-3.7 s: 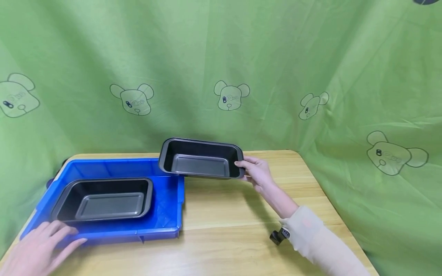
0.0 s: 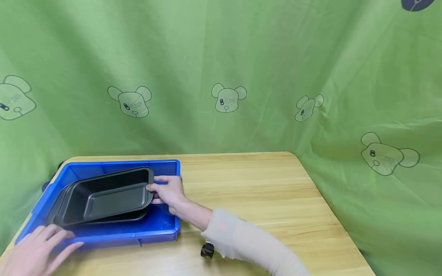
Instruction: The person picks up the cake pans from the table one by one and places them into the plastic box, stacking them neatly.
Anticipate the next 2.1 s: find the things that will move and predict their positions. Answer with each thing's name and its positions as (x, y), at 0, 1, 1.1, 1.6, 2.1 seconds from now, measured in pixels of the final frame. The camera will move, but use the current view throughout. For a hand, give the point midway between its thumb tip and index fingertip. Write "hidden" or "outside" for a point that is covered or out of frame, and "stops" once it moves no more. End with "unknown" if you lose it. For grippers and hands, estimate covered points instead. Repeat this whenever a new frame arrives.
right hand: (160, 182) (155, 187) (154, 187) (157, 190) (158, 194)

